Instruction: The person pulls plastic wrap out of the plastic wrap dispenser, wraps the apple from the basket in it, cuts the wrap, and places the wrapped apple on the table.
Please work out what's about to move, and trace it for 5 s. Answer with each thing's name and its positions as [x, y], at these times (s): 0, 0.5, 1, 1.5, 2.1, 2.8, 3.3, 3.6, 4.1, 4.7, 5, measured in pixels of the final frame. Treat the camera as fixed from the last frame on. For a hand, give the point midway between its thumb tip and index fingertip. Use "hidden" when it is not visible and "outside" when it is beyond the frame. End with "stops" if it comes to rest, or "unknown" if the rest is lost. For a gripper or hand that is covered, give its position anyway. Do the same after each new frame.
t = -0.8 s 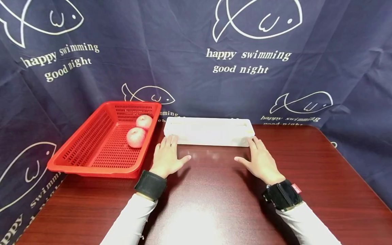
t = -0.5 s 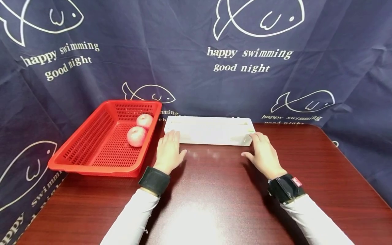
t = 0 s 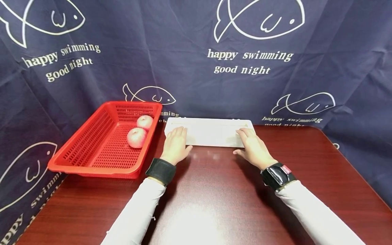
clear plastic wrap sheet: hidden hidden hidden hidden hidden hidden [214, 120] [214, 119] [212, 117] [211, 114] [211, 113]
left hand: [192, 137] [196, 137] [186, 137] [186, 137] [183, 132] [180, 129] [180, 120] [178, 122] [176, 117] [176, 110] [177, 107]
right hand: [240, 142] [235, 141] [246, 142] [246, 137] [250, 131] [255, 128] [256, 122] [256, 119] [256, 116] [254, 111] [255, 108]

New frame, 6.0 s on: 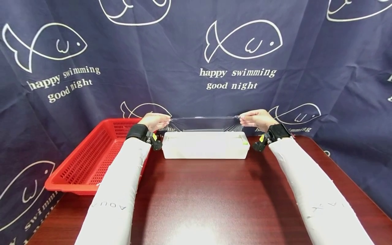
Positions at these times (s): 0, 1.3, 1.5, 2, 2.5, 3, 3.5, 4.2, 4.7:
clear plastic wrap sheet: [205, 125] [204, 122] [205, 122] [204, 120] [205, 119] [206, 117] [205, 117] [205, 114] [206, 113]
left hand: [174, 118] [170, 114] [170, 113] [169, 110] [168, 107] [168, 102] [168, 100] [166, 96] [166, 93]
right hand: [245, 118] [246, 112] [247, 111] [247, 108] [248, 105] [249, 103] [252, 101] [252, 95] [253, 93]

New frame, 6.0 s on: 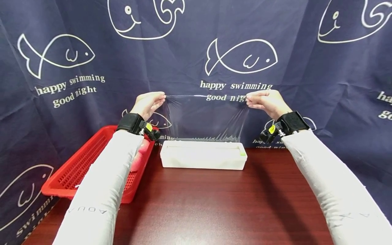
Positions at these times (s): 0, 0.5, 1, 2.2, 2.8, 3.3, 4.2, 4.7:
clear plastic wrap sheet: [206, 118] [206, 117] [205, 115] [206, 112] [205, 111] [205, 110] [205, 106] [206, 103]
left hand: [166, 95] [166, 91] [165, 88] [164, 83] [164, 80] [162, 77] [162, 71] [161, 67]
right hand: [251, 97] [252, 94] [253, 92] [254, 85] [256, 83] [257, 80] [259, 74] [261, 70]

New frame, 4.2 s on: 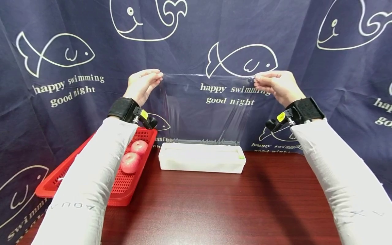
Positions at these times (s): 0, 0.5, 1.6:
left hand: [163, 73] [163, 68] [159, 64]
right hand: [260, 77] [262, 74] [266, 69]

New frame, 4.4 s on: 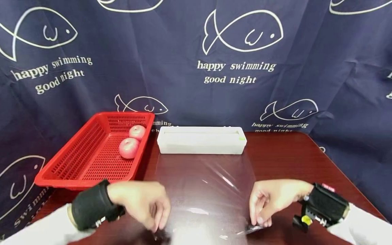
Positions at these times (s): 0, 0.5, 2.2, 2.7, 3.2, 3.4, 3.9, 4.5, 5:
left hand: [159, 226] [161, 243] outside [167, 206] [135, 129] [130, 128] [135, 147] [139, 151] [134, 145]
right hand: [263, 223] [257, 239] unknown

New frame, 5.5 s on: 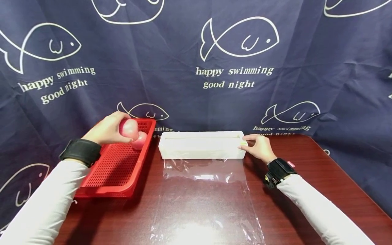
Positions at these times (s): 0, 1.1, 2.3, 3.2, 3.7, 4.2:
clear plastic wrap sheet: [206, 201] [206, 201] [206, 201] [206, 201] [206, 201] [201, 181]
red apple: [129, 129] [199, 181] [203, 206] [202, 205] stops
left hand: [134, 130] [205, 182] [209, 208] [210, 208] [197, 210] [185, 238]
right hand: [245, 143] [245, 143] [245, 143] [217, 190] [207, 203] [208, 203]

